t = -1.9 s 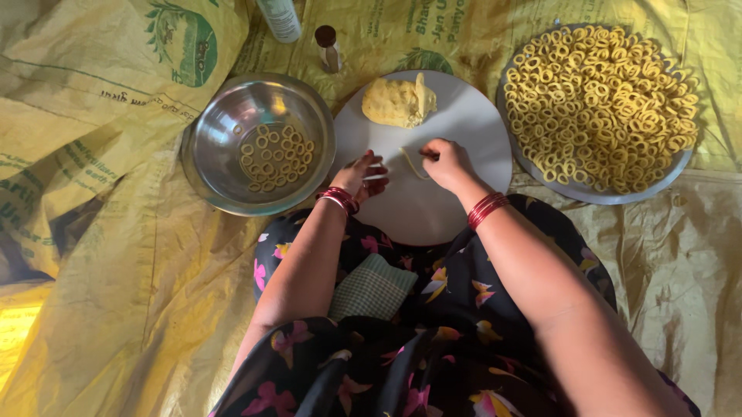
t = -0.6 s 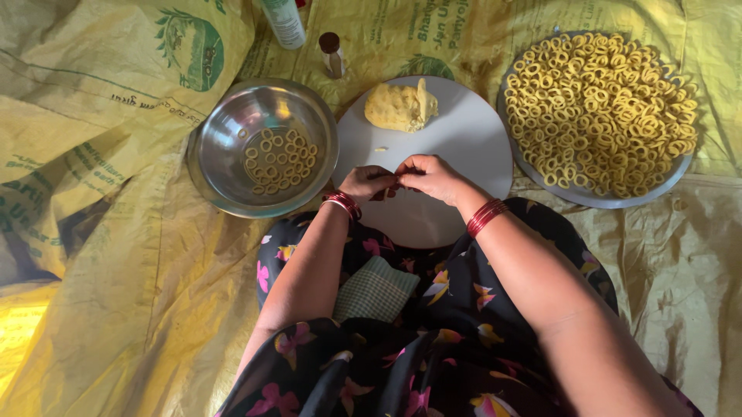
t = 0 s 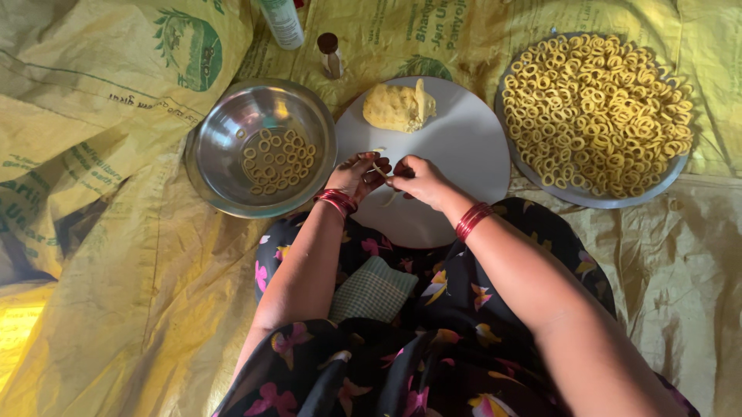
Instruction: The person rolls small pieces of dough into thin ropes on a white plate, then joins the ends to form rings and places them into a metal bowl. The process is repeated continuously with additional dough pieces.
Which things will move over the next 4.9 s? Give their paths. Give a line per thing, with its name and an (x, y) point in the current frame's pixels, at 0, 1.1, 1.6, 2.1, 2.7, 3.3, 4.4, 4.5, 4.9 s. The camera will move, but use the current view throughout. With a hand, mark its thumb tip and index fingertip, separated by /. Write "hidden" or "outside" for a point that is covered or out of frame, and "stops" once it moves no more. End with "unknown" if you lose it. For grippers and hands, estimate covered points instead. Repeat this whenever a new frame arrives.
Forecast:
thin dough strip for a ring: (381, 173) (391, 170) (383, 168) (376, 164) (374, 165) (365, 157) hidden hidden hidden
left hand: (370, 156)/(374, 157) (385, 167)/(388, 169) (362, 145)/(381, 160) (371, 156)/(376, 165) (370, 155)/(381, 161) (356, 144)/(365, 150) (256, 142)/(274, 130) (250, 145)/(270, 130) (312, 133)/(314, 128)
right hand: (389, 180)/(394, 177) (396, 165)/(390, 156) (397, 169)/(388, 154) (431, 150)/(428, 139) (422, 157)/(416, 150) (419, 164)/(412, 158) stops

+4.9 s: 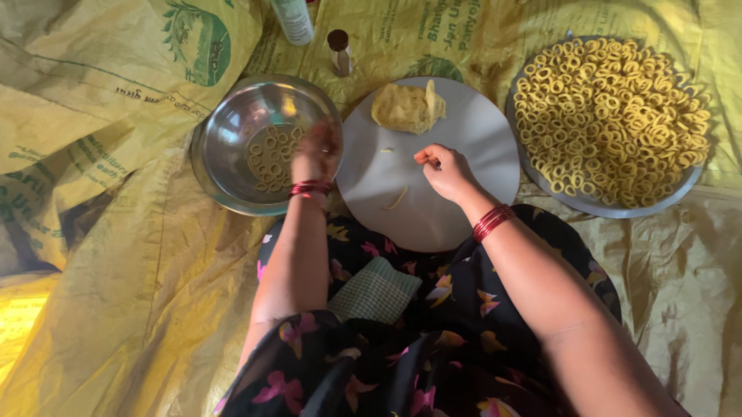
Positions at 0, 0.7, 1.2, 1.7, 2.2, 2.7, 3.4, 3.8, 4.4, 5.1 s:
thin dough strip for a ring: (398, 199) (401, 184) (404, 174) (385, 170) (389, 167) (392, 169) (380, 169) (384, 166) (381, 170) (376, 164)
left hand: (316, 128)/(318, 123) (394, 199)/(394, 190) (399, 178)/(408, 163) (380, 158)/(380, 158) (381, 159)/(385, 156) (388, 166)/(393, 167) (381, 160)/(388, 164) (380, 161)/(389, 159) (378, 160)/(392, 159) (365, 143)/(396, 153)
right hand: (427, 164)/(420, 159) (401, 193)/(389, 187) (414, 168)/(408, 168) (400, 176)/(395, 174) (407, 169)/(402, 167) (403, 168)/(402, 151) (397, 176)/(382, 154) (423, 175)/(419, 148) (426, 200)/(417, 180) (432, 208)/(420, 191)

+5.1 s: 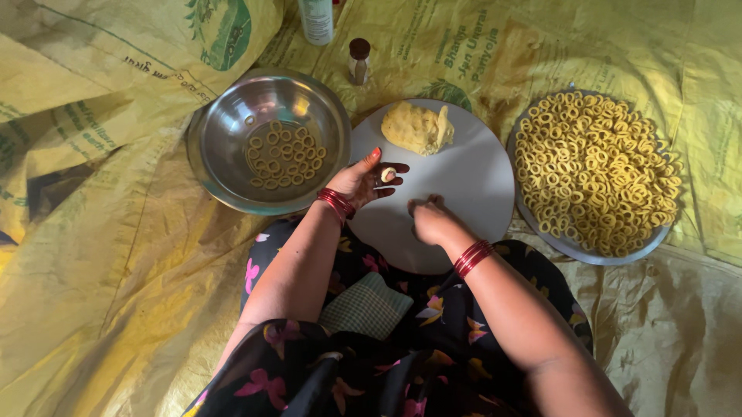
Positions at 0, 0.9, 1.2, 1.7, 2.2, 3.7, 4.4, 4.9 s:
thin dough strip for a ring: (387, 175) (390, 148) (391, 147) (385, 144) hidden hidden hidden hidden
tiny dough scrap: (390, 165) (390, 165) (390, 165) (390, 165) (390, 165) (387, 181) hidden hidden
elongated piece of yellow dough: (442, 122) (442, 122) (442, 122) (442, 122) (442, 122) (442, 122) (438, 128) (413, 195)
left hand: (376, 152)/(401, 167) (383, 157)/(395, 148) (374, 148)/(395, 146) (369, 139)/(387, 146) (321, 122)/(319, 126) (386, 187)/(393, 178) (391, 174)/(393, 169) (393, 175)/(397, 166)
right hand: (421, 226)/(412, 207) (419, 236)/(415, 206) (420, 235)/(414, 207) (421, 235)/(413, 204) (420, 234)/(413, 203) (434, 184)/(435, 182) (437, 142)/(440, 148) (429, 204)/(432, 204)

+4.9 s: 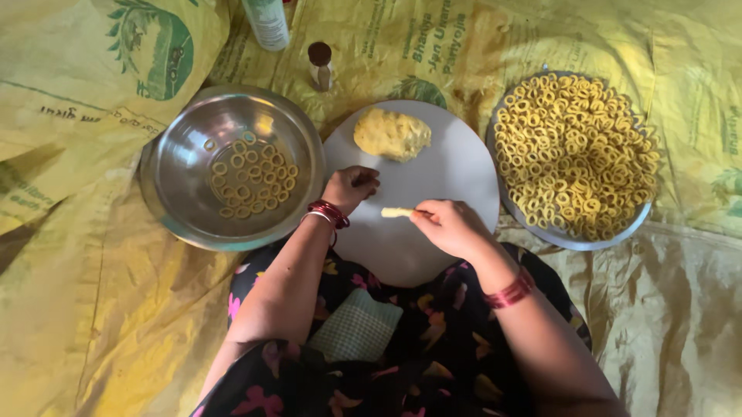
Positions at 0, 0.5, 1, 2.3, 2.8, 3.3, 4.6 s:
elongated piece of yellow dough: (399, 212) (385, 201) (378, 202) hidden hidden (401, 198) (397, 192)
left hand: (373, 184)/(376, 174) (356, 189)/(364, 179) (354, 181)/(357, 174) (342, 189)/(344, 187) stops
right hand: (415, 214)/(417, 213) (392, 205)/(400, 203) (383, 204)/(377, 197) (370, 230)/(368, 199) (374, 211)/(391, 175) (390, 208)/(417, 170) (373, 207)/(397, 174)

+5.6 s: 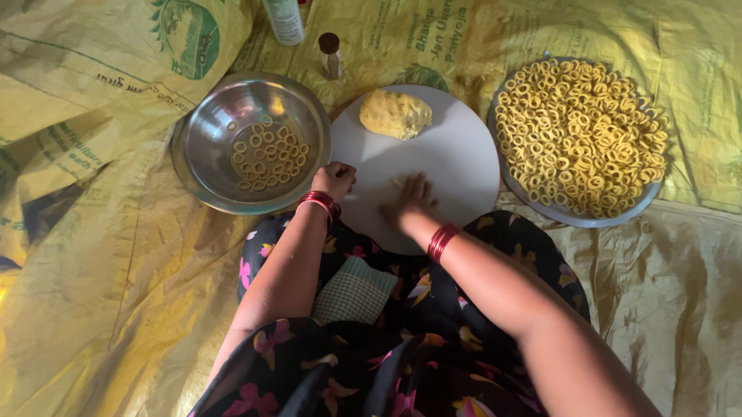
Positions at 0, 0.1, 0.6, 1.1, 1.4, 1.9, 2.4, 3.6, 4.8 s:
elongated piece of yellow dough: (401, 182) (400, 196) (415, 174) (404, 178) (408, 178) (409, 163) (410, 162) (406, 190) (408, 189)
right hand: (379, 205)/(415, 173) (368, 229)/(397, 195) (415, 181)/(444, 156) (388, 198)/(423, 168) (374, 206)/(408, 173) (389, 183)/(421, 151) (391, 177)/(425, 150) (363, 227)/(385, 189) (365, 217)/(383, 181)

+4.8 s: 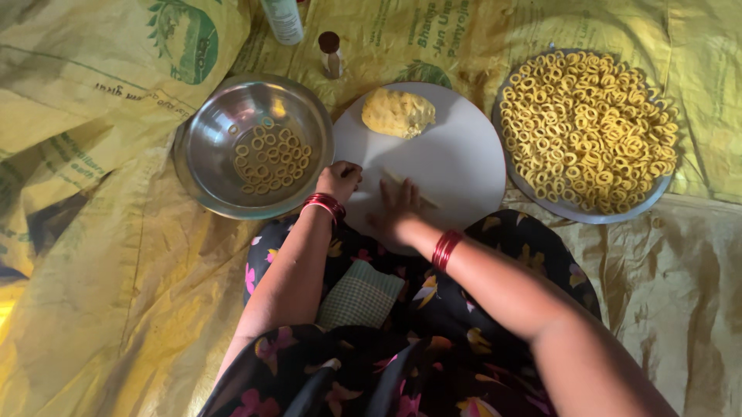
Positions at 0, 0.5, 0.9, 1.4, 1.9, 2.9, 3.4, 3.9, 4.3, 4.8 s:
elongated piece of yellow dough: (409, 188) (403, 196) (416, 179) (406, 197) (409, 197) (411, 197) (394, 201) (381, 189) (379, 188) (382, 182)
left hand: (356, 172)/(358, 170) (357, 171)/(360, 168) (359, 169)/(361, 167) (361, 166)/(364, 164) (355, 158)/(360, 156) (342, 149)/(346, 146) (346, 153)/(351, 150) (366, 176)/(369, 167) (375, 196)/(380, 176) (365, 171)/(367, 168)
right hand: (366, 217)/(384, 181) (354, 227)/(371, 190) (380, 181)/(399, 143) (355, 226)/(365, 187) (359, 230)/(365, 192) (368, 213)/(375, 177) (362, 226)/(359, 202) (391, 199)/(397, 190) (381, 192)/(385, 189) (393, 169)/(390, 174)

